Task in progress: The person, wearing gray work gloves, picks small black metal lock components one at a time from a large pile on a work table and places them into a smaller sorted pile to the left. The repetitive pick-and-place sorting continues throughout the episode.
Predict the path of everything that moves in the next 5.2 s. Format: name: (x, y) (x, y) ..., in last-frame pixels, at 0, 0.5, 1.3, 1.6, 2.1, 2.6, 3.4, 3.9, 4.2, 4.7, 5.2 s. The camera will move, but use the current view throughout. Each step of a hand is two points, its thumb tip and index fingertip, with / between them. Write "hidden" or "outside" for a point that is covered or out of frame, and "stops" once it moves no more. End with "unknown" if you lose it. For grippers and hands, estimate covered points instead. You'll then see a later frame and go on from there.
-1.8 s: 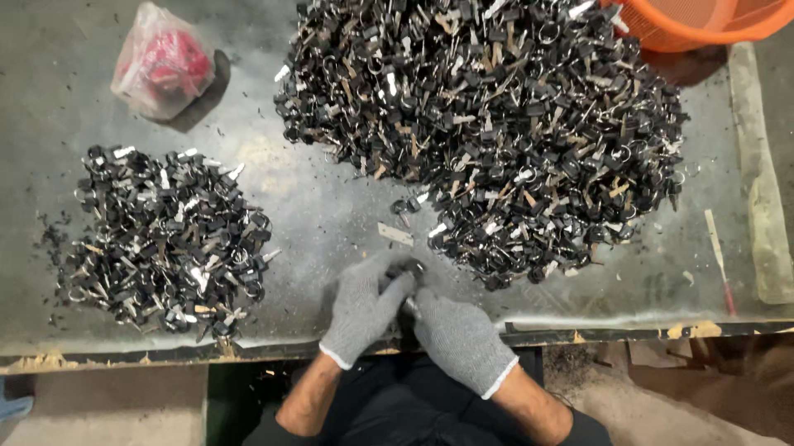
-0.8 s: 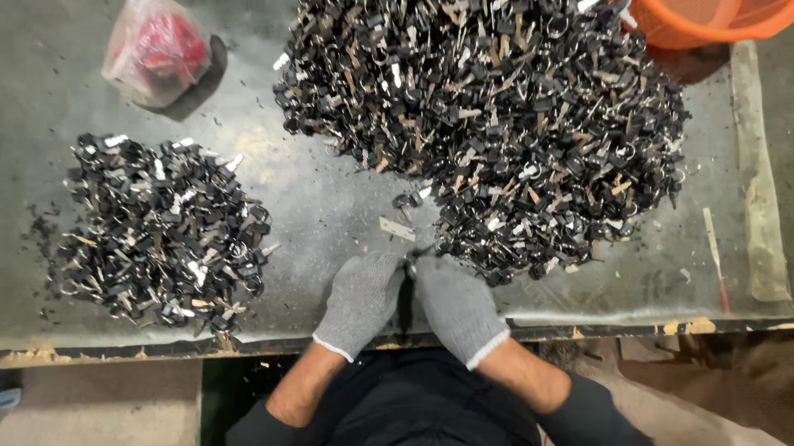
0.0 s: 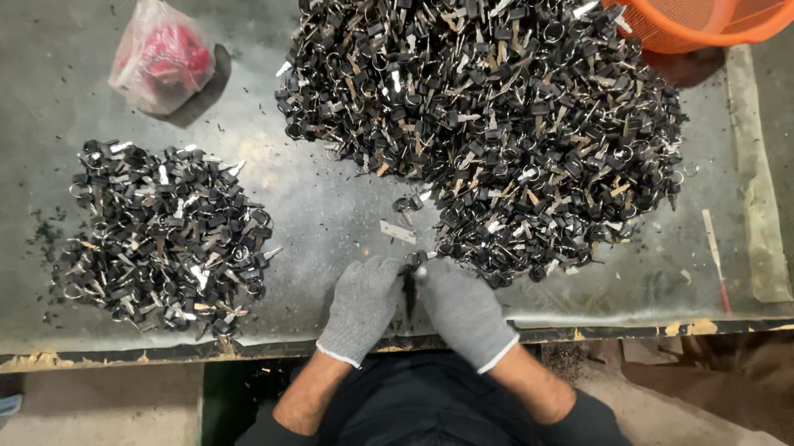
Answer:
black-headed keys on a ring: (414, 261) (417, 255) (414, 258) (416, 272) (402, 261) (409, 269) (407, 263) (404, 259) (401, 249) (407, 271) (410, 266)
left hand: (394, 284)/(401, 267) (394, 283)/(402, 263) (397, 288)/(396, 277) (400, 294)/(397, 289) (407, 297)/(396, 300) (402, 274)/(404, 249) (391, 284)/(390, 268) (391, 281)/(393, 257) (388, 284)/(400, 255) (391, 284)/(385, 279) (398, 289)/(395, 289)
right hand: (424, 285)/(430, 279) (423, 281)/(430, 264) (428, 299)/(435, 267) (423, 291)/(434, 288) (418, 291)/(426, 250) (414, 306)/(422, 288) (415, 281)/(424, 277) (420, 276)/(425, 254) (424, 283)/(426, 254) (424, 298)/(428, 253) (424, 292)/(433, 262)

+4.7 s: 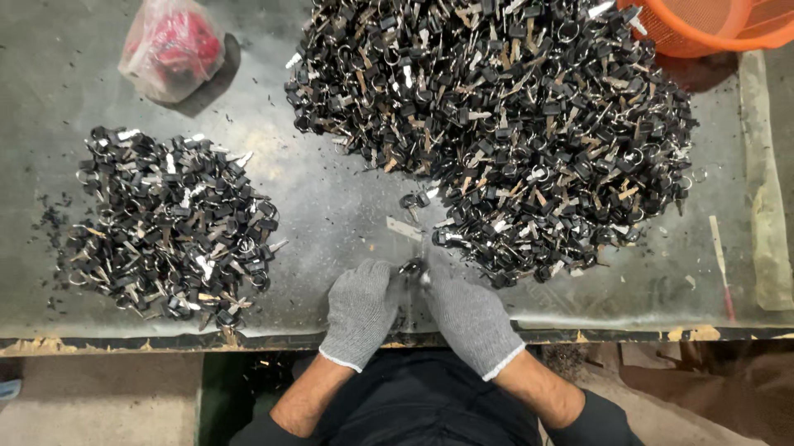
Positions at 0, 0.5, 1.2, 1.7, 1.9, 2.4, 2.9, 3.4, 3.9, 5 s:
black-headed keys on a ring: (412, 268) (415, 263) (273, 218) stops
black-headed keys on a ring: (414, 201) (414, 201) (428, 204) (422, 257) (419, 261) (425, 258) (415, 253) (410, 263) (412, 265) (418, 268)
left hand: (395, 280)/(389, 275) (403, 285)/(400, 286) (420, 222)/(418, 205) (402, 279)/(404, 263) (402, 284)/(405, 266) (400, 284)/(405, 260) (400, 278)/(404, 262) (399, 282)/(406, 260) (403, 282)/(404, 252) (406, 291)/(399, 295)
right hand: (427, 295)/(433, 250) (428, 289)/(438, 260) (430, 286)/(434, 251) (423, 293)/(435, 281) (419, 293)/(434, 279) (434, 285)/(440, 281) (430, 281)/(431, 249) (430, 289)/(433, 253) (436, 288)/(438, 263) (429, 291)/(440, 255)

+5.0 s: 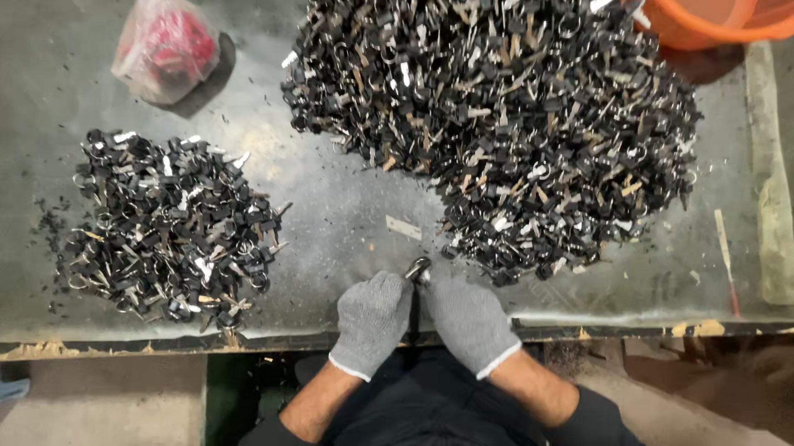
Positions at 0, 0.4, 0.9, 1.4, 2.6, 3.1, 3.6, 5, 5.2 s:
black-headed keys on a ring: (418, 266) (401, 260) (412, 254) (413, 254) (417, 263) (406, 257) (281, 236) stops
black-headed keys on a ring: hidden hidden hidden hidden hidden hidden (450, 252) (421, 258) (422, 258)
small metal trimming tool: (426, 276) (422, 289) (423, 274) (422, 268) (418, 279) (421, 267) (463, 280) (427, 272) (421, 273)
left hand: (407, 289)/(400, 293) (390, 264)/(384, 251) (398, 278)/(394, 258) (394, 279)/(398, 264) (399, 286)/(392, 288) (390, 277)/(384, 283) (447, 268)/(441, 241) (403, 280)/(406, 267) (401, 282)/(406, 269)
right hand: (430, 289)/(441, 253) (423, 308)/(431, 271) (425, 293)/(432, 262) (423, 280)/(435, 267) (429, 290)/(435, 252) (417, 283)/(428, 258) (449, 291)/(463, 263) (432, 285)/(436, 276) (434, 284)/(441, 282)

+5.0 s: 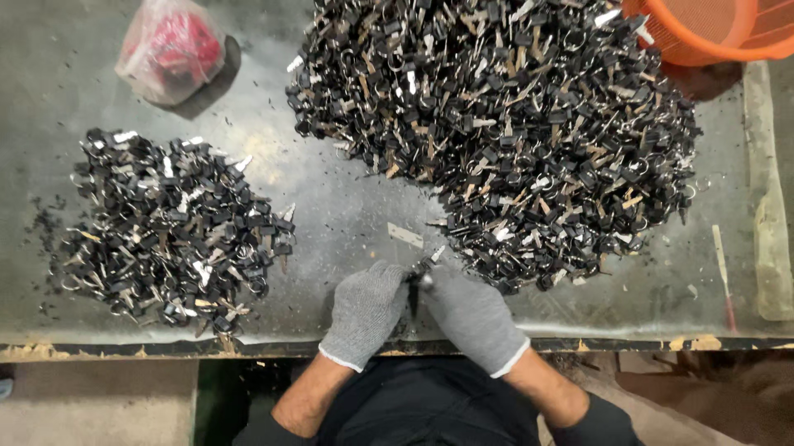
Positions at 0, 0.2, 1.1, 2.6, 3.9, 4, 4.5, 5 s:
left hand: (403, 287)/(406, 275) (400, 289)/(406, 276) (404, 289)/(399, 259) (402, 287)/(403, 272) (403, 286)/(400, 276) (403, 283)/(400, 271) (405, 281)/(399, 254) (407, 284)/(404, 272)
right hand: (432, 293)/(436, 284) (434, 292)/(441, 290) (415, 292)/(425, 272) (414, 292)/(427, 265) (432, 284)/(440, 284) (432, 284)/(440, 280) stops

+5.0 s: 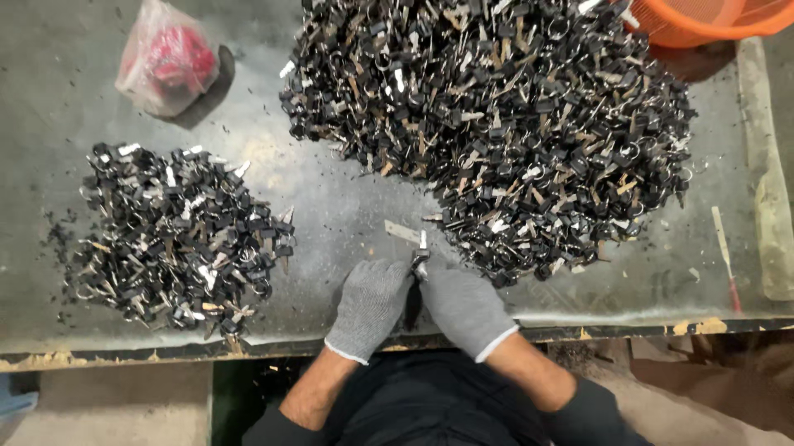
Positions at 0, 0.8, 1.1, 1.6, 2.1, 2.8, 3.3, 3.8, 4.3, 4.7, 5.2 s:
black-headed keys on a ring: (421, 256) (415, 248) (411, 256) (409, 264) (357, 257) (261, 196) stops
black-headed keys on a ring: hidden hidden hidden hidden hidden (454, 264) (415, 256) (417, 255) (415, 256) (416, 256) (423, 267)
small metal trimming tool: (422, 270) (419, 268) (418, 267) (415, 283) (423, 271) (422, 269) (421, 267) (430, 266) (421, 269) (417, 274) (427, 286)
left hand: (407, 280)/(404, 269) (403, 275)/(410, 257) (395, 281)/(398, 257) (400, 289)/(393, 290) (377, 268)/(374, 273) (438, 276)/(447, 258) (405, 280)/(402, 266) (406, 281)/(406, 267) (404, 277)/(406, 266) (400, 285)/(414, 258) (406, 284)/(402, 277)
right hand: (429, 282)/(437, 269) (434, 295)/(434, 271) (413, 285)/(424, 270) (429, 290)/(434, 278) (424, 290)/(427, 262) (448, 293)/(456, 286) (419, 280)/(434, 265) (428, 280)/(442, 265) (425, 280)/(437, 266) (422, 287)/(432, 264) (440, 296)/(442, 273)

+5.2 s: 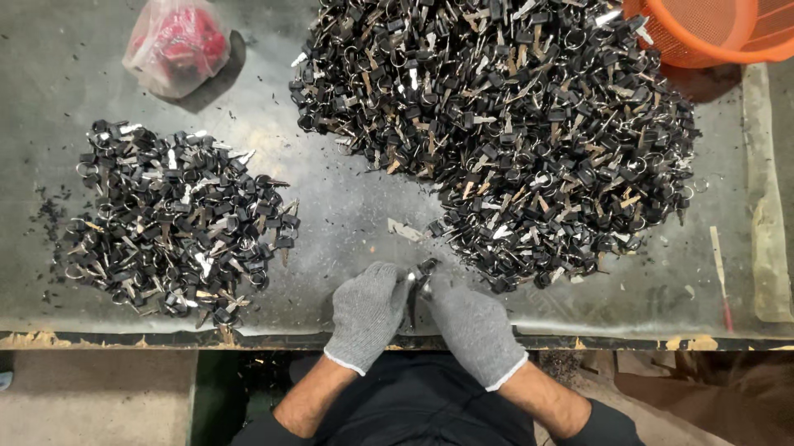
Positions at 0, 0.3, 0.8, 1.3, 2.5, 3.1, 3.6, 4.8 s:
small metal trimming tool: (426, 287) (420, 288) (430, 282) (440, 278) (422, 280) (422, 275) hidden (426, 275)
left hand: (405, 284)/(402, 277) (401, 293)/(403, 284) (405, 302)/(384, 308) (410, 280)/(406, 265) (404, 286)/(402, 273) (407, 280)/(403, 272) (408, 285)/(412, 272) (401, 284)/(403, 273)
right hand: (439, 299)/(442, 275) (429, 298)/(438, 290) (428, 300)/(431, 268) (434, 295)/(450, 273) (419, 293)/(427, 265) (436, 286)/(439, 278) (447, 289)/(448, 280) (429, 286)/(439, 266)

